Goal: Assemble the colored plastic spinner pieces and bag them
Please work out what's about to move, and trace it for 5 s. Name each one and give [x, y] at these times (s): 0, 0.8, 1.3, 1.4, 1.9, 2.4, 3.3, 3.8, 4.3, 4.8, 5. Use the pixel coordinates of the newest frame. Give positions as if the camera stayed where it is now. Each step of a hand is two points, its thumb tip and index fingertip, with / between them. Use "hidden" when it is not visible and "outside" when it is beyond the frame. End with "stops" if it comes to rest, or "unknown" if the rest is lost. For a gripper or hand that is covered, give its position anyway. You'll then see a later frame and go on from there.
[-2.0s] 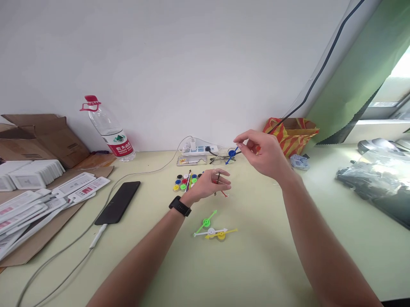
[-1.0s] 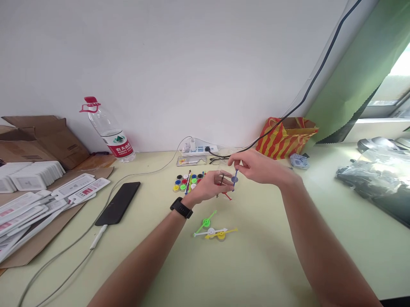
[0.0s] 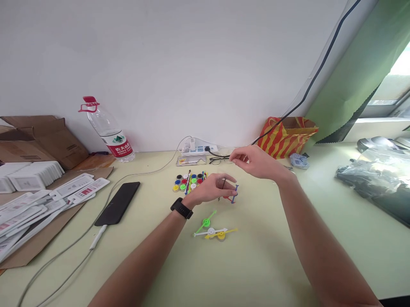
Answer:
clear plastic bag: [227, 190] [216, 176] [216, 176] [216, 178] [221, 186] [222, 187] [215, 177] [216, 185] stops
assembled blue spinner: [235, 193] [224, 178] [224, 182] [225, 183] [229, 189] [230, 189] [223, 177] [224, 189] stops
assembled green spinner: [206, 223] [206, 223] [196, 214] [210, 200] [228, 156] [226, 177] hidden hidden hidden hidden hidden
assembled white spinner: [211, 232] [211, 232] [211, 232] [211, 232] [211, 232] [211, 232] [198, 243] [227, 149] [218, 174] [223, 182] [223, 182]
assembled yellow spinner: [221, 235] [221, 235] [221, 235] [221, 235] [221, 235] [221, 235] [221, 235] [221, 235] [221, 235] [221, 235] [208, 239]
left hand: [239, 194]/[238, 186] [224, 173]/[220, 170] [224, 179]/[222, 174] [223, 181]/[222, 176] [230, 185]/[230, 179] [232, 186]/[230, 180] [224, 174]/[222, 168] [227, 185]/[226, 179] stops
right hand: [235, 164]/[232, 166] [219, 220]/[210, 220] [202, 215]/[203, 216] [206, 199]/[201, 197] [230, 149]/[231, 150] [225, 163]/[226, 168] [201, 245]/[203, 246] [233, 143]/[232, 142] [230, 165]/[228, 169] [218, 229]/[209, 225] [217, 240]/[214, 246]

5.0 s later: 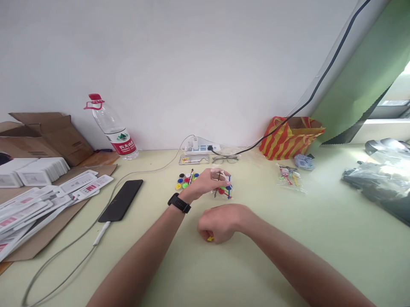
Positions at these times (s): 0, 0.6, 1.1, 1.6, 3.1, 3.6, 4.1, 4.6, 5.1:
clear plastic bag: [222, 185] [222, 186] [225, 186] [232, 199] [231, 210] [234, 208] [234, 206] [223, 221] [223, 224]
assembled blue spinner: [229, 188] [229, 188] [233, 189] [238, 200] [238, 214] [241, 213] [240, 213] [230, 232] [230, 234]
assembled green spinner: hidden hidden hidden [231, 202] [230, 215] [233, 212] [232, 211] [222, 230] [222, 233]
assembled yellow spinner: [211, 239] [239, 149] [227, 174] [227, 192] [227, 207] [229, 206] [228, 204] [218, 221] [216, 224]
left hand: [232, 185]/[230, 178] [234, 188]/[233, 180] [236, 187]/[235, 179] [242, 197]/[240, 188] [222, 217]/[220, 204] [222, 223]/[223, 212] [224, 235]/[226, 210] [212, 196]/[212, 192] [210, 201]/[212, 198]
right hand: [220, 240]/[217, 246] [243, 146]/[243, 145] [231, 157]/[230, 162] [251, 143]/[246, 147] [239, 183]/[239, 186] [241, 182]/[242, 185] [242, 181]/[243, 184] [230, 193]/[230, 195] [232, 197]/[229, 199]

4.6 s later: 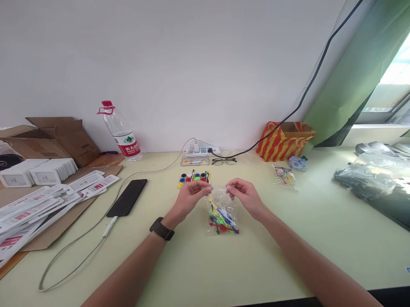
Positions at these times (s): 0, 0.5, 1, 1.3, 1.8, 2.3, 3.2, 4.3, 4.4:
clear plastic bag: [222, 212] [221, 215] [222, 214] [218, 214] [218, 222] [219, 214] [216, 209] [223, 213] [223, 213]
assembled blue spinner: [227, 222] [227, 224] [228, 221] [224, 223] [224, 232] [225, 220] [222, 218] [229, 219] [230, 220]
assembled green spinner: [220, 220] [220, 223] [221, 220] [217, 222] [216, 228] [217, 220] [215, 215] [222, 218] [222, 219]
left hand: [212, 190]/[211, 188] [210, 195]/[212, 193] [211, 191]/[210, 192] [211, 191]/[211, 189] [216, 197]/[217, 199] [213, 194]/[212, 192] [207, 190]/[208, 187] [213, 195]/[215, 187] [212, 194]/[214, 187]
right hand: [227, 187]/[228, 190] [229, 191]/[227, 194] [229, 189]/[228, 192] [226, 191]/[227, 188] [221, 196]/[222, 202] [225, 191]/[224, 193] [230, 190]/[224, 187] [223, 191]/[225, 197] [224, 191]/[225, 197]

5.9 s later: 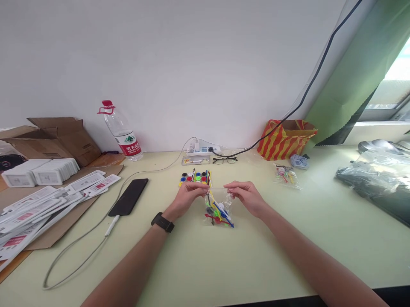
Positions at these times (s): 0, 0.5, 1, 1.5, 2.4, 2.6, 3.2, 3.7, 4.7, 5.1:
clear plastic bag: [218, 208] [221, 211] [222, 207] [221, 205] [225, 210] [224, 212] [222, 219] [225, 218] [226, 220] [237, 202]
assembled blue spinner: [224, 215] [226, 216] [227, 211] [225, 209] [230, 211] [229, 213] [229, 222] [231, 221] [233, 223] [242, 206]
assembled green spinner: [217, 212] [219, 214] [220, 211] [218, 210] [223, 214] [222, 216] [221, 222] [224, 221] [225, 222] [235, 205]
assembled yellow spinner: [213, 206] [215, 207] [217, 205] [216, 204] [218, 208] [217, 210] [217, 214] [220, 214] [220, 214] [232, 200]
left hand: [209, 191]/[210, 188] [213, 192]/[213, 192] [212, 192]/[210, 191] [213, 192]/[212, 189] [216, 195]/[217, 197] [218, 199]/[218, 201] [218, 200]/[215, 207] [218, 201]/[216, 204] [219, 198]/[216, 203] [212, 191]/[210, 196]
right hand: [229, 189]/[224, 188] [226, 191]/[223, 188] [228, 188]/[226, 187] [229, 188]/[224, 188] [229, 190]/[223, 191] [229, 192]/[224, 195] [222, 201]/[227, 208] [225, 200]/[229, 206] [226, 201]/[229, 206] [239, 186]/[239, 190]

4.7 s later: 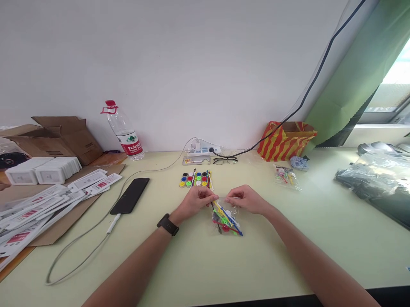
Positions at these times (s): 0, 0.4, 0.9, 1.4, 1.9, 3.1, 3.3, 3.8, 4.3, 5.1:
clear plastic bag: [226, 218] [237, 201] [260, 193] [283, 184] stops
assembled blue spinner: [233, 222] [242, 205] hidden hidden hidden hidden hidden hidden hidden hidden
assembled green spinner: [225, 221] [235, 204] hidden hidden hidden hidden hidden hidden hidden hidden
assembled yellow spinner: [220, 213] [232, 199] hidden hidden hidden hidden hidden hidden hidden hidden
white plastic disc: [199, 183] [199, 183] [199, 183] [199, 183] hidden [223, 203] [227, 205] [232, 212] stops
red plastic disc: [204, 179] [204, 179] [204, 179] [204, 179] hidden [223, 198] [226, 194] [226, 194] [227, 198] [226, 199]
green plastic disc: [199, 178] [199, 178] [199, 178] [199, 178] hidden hidden [213, 201] [214, 203] stops
black plastic disc: [199, 174] [199, 174] [199, 174] [199, 174] hidden [215, 196] [216, 195] [217, 196] hidden hidden
yellow plastic disc: [204, 183] [204, 183] [204, 183] [204, 183] hidden hidden hidden [244, 197] [246, 193] [241, 193]
blue plastic stick: hidden hidden hidden hidden hidden [230, 193] [236, 192] [237, 190] [238, 187] [231, 194]
red plastic stick: hidden hidden hidden hidden hidden hidden [237, 190] [237, 189] [237, 188] [227, 190]
black plastic stick: hidden hidden hidden hidden hidden hidden [241, 189] hidden hidden [229, 185]
yellow plastic stick: hidden hidden [211, 179] [211, 179] hidden [237, 195] [242, 191] [244, 187] [245, 183] [239, 179]
left hand: [219, 197]/[216, 202] [212, 190]/[211, 195] [214, 194]/[209, 201] [209, 196]/[206, 205] [189, 176]/[193, 184] [222, 196]/[224, 186] [225, 203]/[226, 190] [229, 209]/[229, 189] [232, 214]/[234, 198] [227, 205]/[231, 194]
right hand: [226, 200]/[229, 205] [239, 186]/[239, 190] [270, 173]/[266, 170] [237, 181]/[234, 177] [195, 180]/[195, 171] [227, 204]/[224, 190] [233, 195]/[228, 190] [231, 203]/[228, 190] [240, 197]/[240, 175] [233, 199]/[231, 189]

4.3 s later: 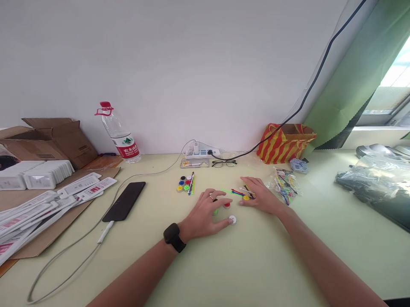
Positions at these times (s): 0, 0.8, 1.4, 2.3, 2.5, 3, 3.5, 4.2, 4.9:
green plastic disc: [216, 211] [215, 211] [213, 210] [215, 211] [212, 203] [221, 191] stops
blue plastic disc: hidden hidden hidden [209, 211] [205, 204] [210, 210] [223, 207] [220, 201] [221, 204]
blue plastic stick: [238, 192] [231, 199] [231, 197] [235, 193] [227, 211] [219, 211] [229, 192] [224, 200] [233, 201]
red plastic stick: [238, 194] [227, 196] [226, 186] stops
black plastic stick: hidden [230, 193] [233, 183] stops
yellow plastic stick: [246, 188] [240, 185] [234, 181] stops
left hand: [233, 222]/[234, 204] [227, 212]/[231, 200] [223, 206]/[224, 194] [227, 220]/[224, 205] [221, 204]/[216, 197] [210, 196]/[214, 195] [222, 215]/[227, 205] [225, 210]/[224, 200] [226, 209]/[226, 205]
right hand: [240, 202]/[240, 179] [233, 205]/[230, 195] [233, 203]/[231, 186] [236, 194]/[235, 197] [232, 213]/[231, 215] [225, 213]/[225, 215] [232, 194]/[232, 198] [228, 197]/[227, 203] [228, 206]/[223, 202]

